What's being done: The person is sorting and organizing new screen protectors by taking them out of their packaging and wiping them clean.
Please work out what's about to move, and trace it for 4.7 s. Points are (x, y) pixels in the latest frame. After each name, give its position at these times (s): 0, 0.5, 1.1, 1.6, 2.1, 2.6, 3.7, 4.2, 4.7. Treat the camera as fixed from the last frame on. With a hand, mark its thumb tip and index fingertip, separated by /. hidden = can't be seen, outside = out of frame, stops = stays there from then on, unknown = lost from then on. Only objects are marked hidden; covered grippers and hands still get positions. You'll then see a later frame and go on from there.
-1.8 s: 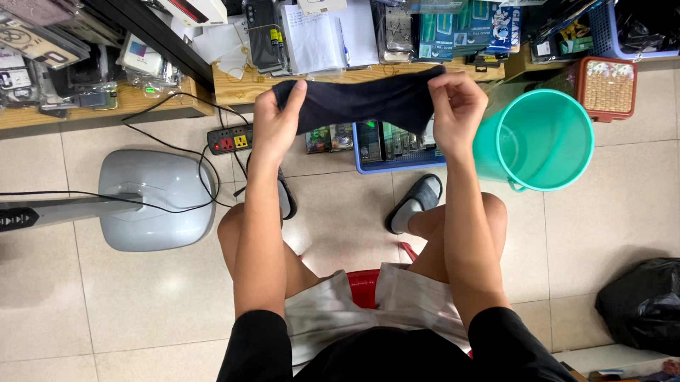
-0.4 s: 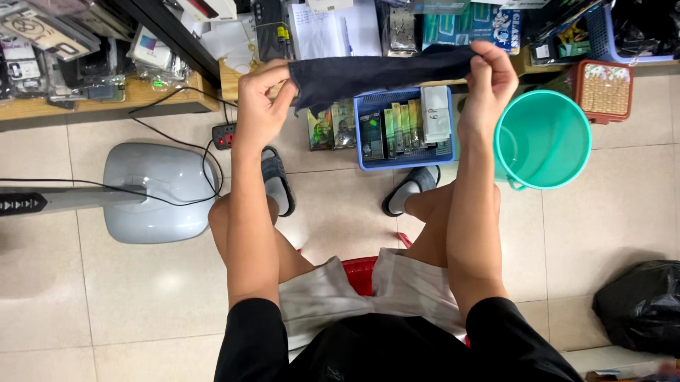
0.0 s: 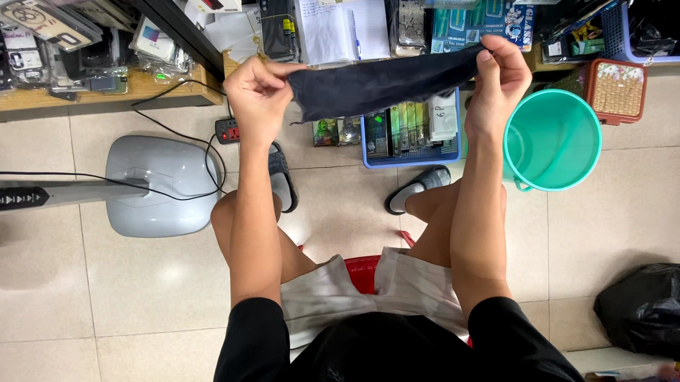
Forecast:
dark navy cleaning cloth: (382, 83) (372, 78) (365, 73) (364, 71) (364, 90) (404, 86) (371, 109) (367, 81) (364, 92)
left hand: (300, 82)/(281, 89) (292, 63)/(302, 56) (273, 54)/(286, 50) (273, 52)/(283, 52) (259, 53)/(275, 48) (333, 98)/(322, 73) (365, 98)/(365, 75) (367, 97)/(351, 59) (364, 90)/(371, 66)
right hand: (484, 53)/(485, 41) (452, 65)/(453, 40) (463, 59)/(458, 68) (457, 59)/(458, 58) (449, 64)/(450, 53) (497, 54)/(492, 51) (372, 92)/(375, 89) (381, 88)/(377, 82) (382, 87)/(375, 83)

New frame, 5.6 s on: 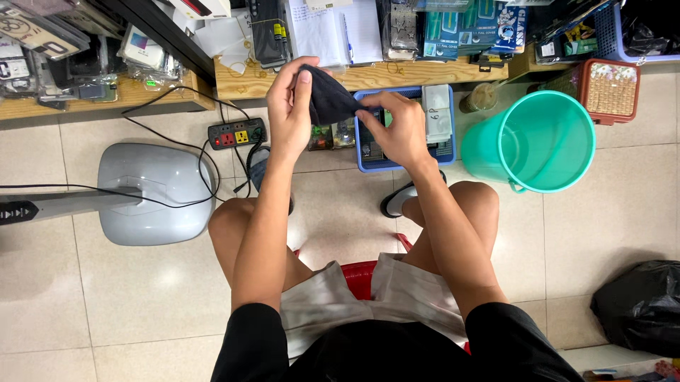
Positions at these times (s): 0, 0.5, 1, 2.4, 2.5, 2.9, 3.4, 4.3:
dark navy cleaning cloth: (331, 99) (361, 92) (356, 84) (478, 62) (476, 57) (478, 51) (467, 57) (458, 64)
left hand: (306, 73)/(319, 62) (316, 75)/(329, 66) (340, 77)/(352, 66) (380, 150)/(381, 149) (374, 149)/(378, 145) (371, 154)/(373, 135) (380, 149)/(368, 139) (375, 149)/(373, 151)
right hand: (359, 112)/(362, 105) (400, 87)/(398, 80) (393, 90)/(401, 83) (515, 65)/(497, 42) (515, 62)/(500, 40) (526, 46)/(499, 29) (515, 49)/(482, 37) (507, 54)/(471, 48)

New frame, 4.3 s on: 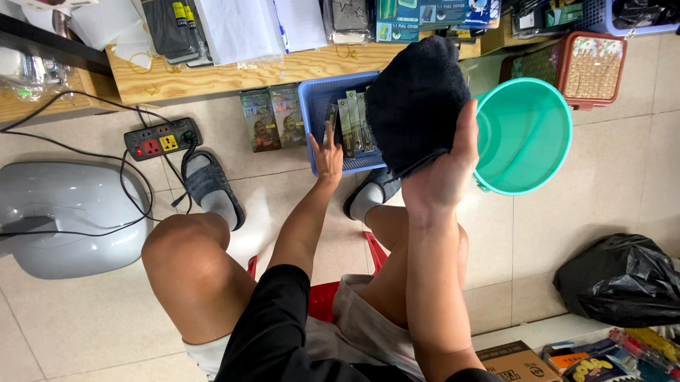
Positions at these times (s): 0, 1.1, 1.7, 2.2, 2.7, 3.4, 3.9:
dark navy cleaning cloth: (418, 104) (349, 124) (300, 174) (235, 228) (307, 132) (303, 171) (286, 187)
holographic screen protector box: (331, 125) (269, 184) (211, 171) (224, 145) (290, 216) (208, 156) (248, 164)
left hand: (338, 145)/(336, 147) (176, 131)/(134, 92) (107, 144)/(182, 92) (156, 126)/(201, 83) (271, 167)/(298, 129) (107, 142)/(181, 86) (236, 136)/(202, 98)
right hand: (483, 96)/(435, 80) (371, 136)/(351, 94) (302, 170)/(298, 151) (244, 288)/(228, 196) (308, 160)/(311, 97) (279, 191)/(287, 132) (260, 221)/(272, 145)

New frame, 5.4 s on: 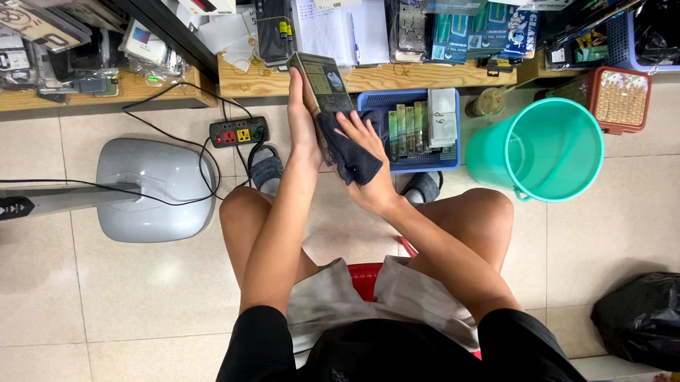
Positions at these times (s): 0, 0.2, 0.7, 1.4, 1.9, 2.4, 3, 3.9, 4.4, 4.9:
dark navy cleaning cloth: (351, 149) (345, 152) (397, 101) (389, 119) (369, 135) (416, 96) (389, 126) (412, 98) (359, 147) (353, 149)
holographic screen protector box: (324, 104) (329, 110) (374, 159) (329, 100) (329, 107) (378, 154) (354, 126) (328, 95) (301, 94) (317, 88)
left hand: (291, 69)/(322, 60) (303, 77)/(317, 64) (369, 111)/(393, 103) (298, 75)/(317, 69) (319, 75)/(303, 61) (388, 118)/(376, 94) (376, 128)/(363, 105) (307, 70)/(288, 74) (263, 67)/(264, 92) (271, 54)/(273, 86)
right hand: (339, 157)/(335, 129) (340, 179)/(333, 128) (393, 122)/(411, 71) (408, 116)/(384, 102) (351, 145)/(357, 104) (400, 86)/(406, 73) (378, 124)/(374, 110) (416, 90)/(418, 87) (351, 144)/(353, 122) (386, 125)/(362, 115)

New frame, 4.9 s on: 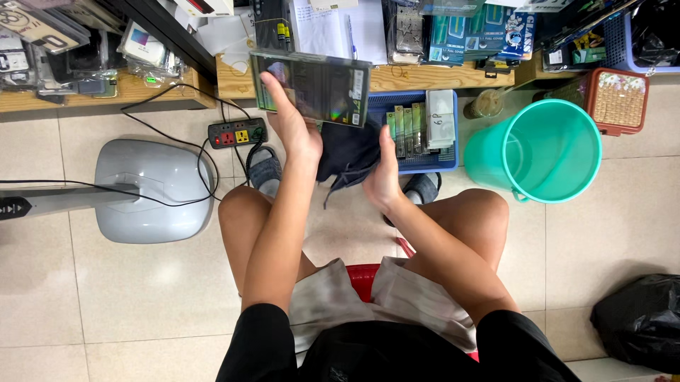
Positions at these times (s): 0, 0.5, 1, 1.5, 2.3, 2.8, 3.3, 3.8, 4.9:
dark navy cleaning cloth: (348, 151) (387, 125) (380, 102) (434, 101) (586, 150) (564, 164) (514, 168) stops
holographic screen protector box: (312, 89) (337, 91) (356, 118) (375, 135) (362, 120) (362, 121) (369, 127) (356, 111) (354, 129)
left hand: (265, 56)/(269, 88) (292, 69)/(324, 76) (357, 95)/(339, 85) (371, 128)/(379, 112) (355, 108)/(355, 102) (355, 108)/(352, 102) (360, 117)/(362, 88) (379, 139)/(337, 73) (360, 150)/(356, 91)
right hand: (382, 126)/(358, 117) (365, 129)/(373, 106) (385, 112)/(381, 71) (472, 78)/(461, 80) (622, 132)/(654, 113) (616, 134)/(614, 134) (468, 93)/(449, 84) (363, 122)/(376, 98) (386, 112)/(381, 105)

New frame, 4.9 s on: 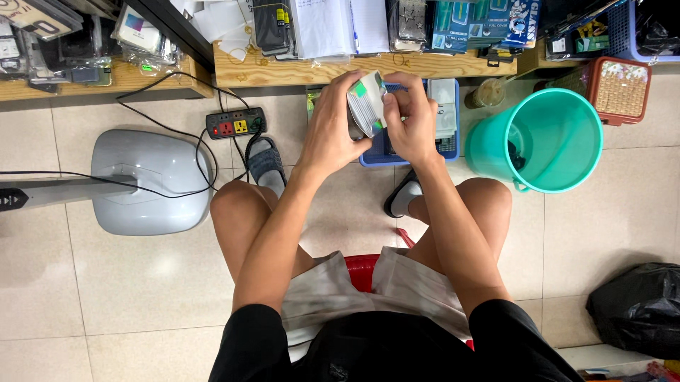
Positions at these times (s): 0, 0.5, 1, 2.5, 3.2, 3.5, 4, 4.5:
holographic screen protector box: (359, 115) (358, 114) (346, 101) (374, 73) (401, 78) (333, 53) (255, 42) (360, 80)
stack of white screen protector sleeves: (367, 104) (369, 104) (357, 93) hidden hidden (384, 101) (411, 67) (477, 55)
left hand: (365, 137)/(362, 75) (380, 128)/(360, 92) (374, 118)/(334, 57) (410, 132)/(357, 57) (399, 141)/(372, 59) (358, 115)/(333, 57) (218, 71)/(247, 30) (342, 69)/(370, 76)
right hand: (392, 97)/(388, 90) (378, 95)/(369, 97) (373, 120)/(361, 87) (414, 78)/(416, 62) (396, 89)/(367, 81) (395, 81)/(375, 84) (446, 79)/(438, 77) (517, 74)/(499, 67)

